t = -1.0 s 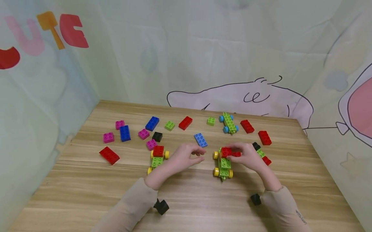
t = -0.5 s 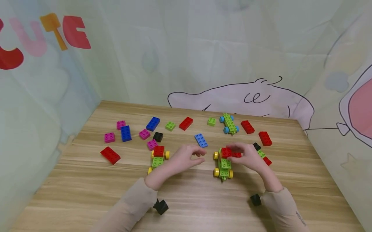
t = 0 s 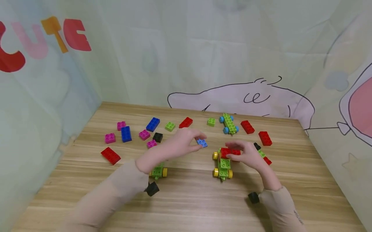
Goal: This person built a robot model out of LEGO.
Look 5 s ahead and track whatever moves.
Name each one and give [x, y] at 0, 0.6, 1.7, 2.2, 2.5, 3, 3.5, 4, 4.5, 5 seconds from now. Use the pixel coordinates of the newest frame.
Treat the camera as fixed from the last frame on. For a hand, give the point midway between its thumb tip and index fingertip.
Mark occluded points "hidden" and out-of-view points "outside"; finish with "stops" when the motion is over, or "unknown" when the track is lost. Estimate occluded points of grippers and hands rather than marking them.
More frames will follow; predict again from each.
light blue flat LEGO plate: [202, 142] [202, 142] [202, 142] [202, 141] [202, 141] [201, 138] [203, 140] [207, 157] [202, 175] [197, 182]
left hand: [198, 143] [203, 132] [196, 138] [194, 140] [194, 140] [194, 138] [195, 140] [198, 158] [194, 175] [189, 182]
right hand: [218, 149] [218, 149] [219, 149] [219, 149] [219, 149] [221, 147] [230, 144] [234, 146] [232, 148] [228, 150]

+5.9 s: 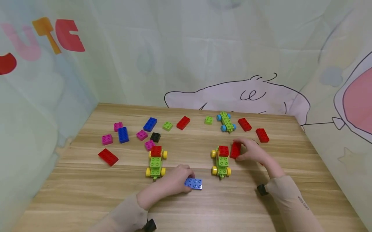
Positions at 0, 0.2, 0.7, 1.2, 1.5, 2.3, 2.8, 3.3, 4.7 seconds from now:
red 2x4 LEGO brick: [235, 150] [236, 150] [236, 150] [236, 151] [237, 151] [243, 139] [240, 133] [217, 156] [204, 187]
left hand: [187, 184] [187, 184] [186, 184] [186, 183] [185, 183] [185, 184] [184, 185] [185, 188] [185, 191]
right hand: [227, 149] [227, 148] [229, 148] [227, 150] [227, 150] [234, 140] [230, 133] [207, 157] [193, 188]

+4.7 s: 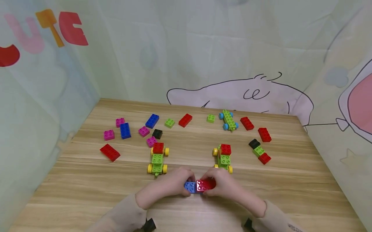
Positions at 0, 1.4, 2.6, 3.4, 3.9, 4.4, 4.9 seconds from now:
left hand: [186, 188] [186, 188] [186, 186] [185, 138] [185, 110] [182, 106] [181, 115]

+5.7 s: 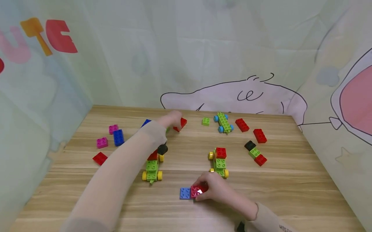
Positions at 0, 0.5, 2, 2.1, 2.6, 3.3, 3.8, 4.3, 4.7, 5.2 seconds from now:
red 2x4 LEGO brick: [180, 124] [182, 125] [189, 122] [190, 121] [192, 111] [187, 130] [176, 155] [174, 173] [174, 181] [175, 187]
left hand: [175, 124] [174, 126] [180, 122] [181, 121] [186, 114] [181, 132] [171, 156] [169, 172] [168, 180] [169, 187]
right hand: [188, 192] [188, 191] [187, 192] [187, 191] [185, 189] [185, 189] [185, 188] [183, 179] [180, 181] [178, 187]

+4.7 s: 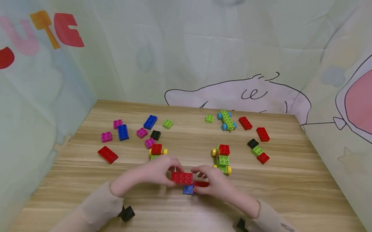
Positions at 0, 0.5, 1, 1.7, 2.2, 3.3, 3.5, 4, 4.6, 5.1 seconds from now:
red 2x4 LEGO brick: [202, 186] [201, 186] [200, 186] [199, 185] [199, 185] [199, 184] [198, 184] [197, 186] [195, 186] [195, 180]
red 2x4 LEGO brick: [182, 179] [183, 184] [183, 186] [184, 186] [184, 186] [184, 186] [183, 186] [182, 187] [181, 186] [182, 181]
left hand: [173, 178] [174, 184] [175, 186] [175, 187] [175, 187] [175, 187] [175, 187] [175, 187] [173, 189] [173, 182]
right hand: [185, 178] [184, 185] [184, 187] [184, 186] [184, 186] [183, 186] [184, 186] [182, 187] [180, 188] [180, 182]

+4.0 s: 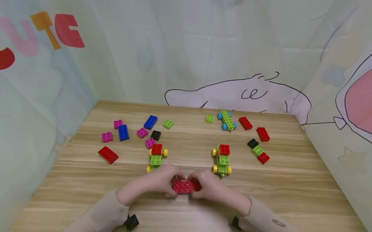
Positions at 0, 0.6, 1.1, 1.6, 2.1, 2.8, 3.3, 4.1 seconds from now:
light blue flat LEGO plate: hidden hidden hidden hidden [179, 164] [183, 159] [184, 158] hidden
red 2x4 LEGO brick: [197, 186] [195, 186] [196, 180] [195, 167] [194, 157] [194, 152] [194, 151] [194, 149]
red 2x4 LEGO brick: [183, 187] [182, 186] [182, 181] [179, 167] [178, 156] [180, 152] [180, 150] [180, 149]
left hand: [175, 187] [173, 188] [174, 182] [172, 167] [170, 156] [157, 146] stops
right hand: [182, 187] [180, 188] [180, 182] [177, 168] [175, 157] [177, 152] stops

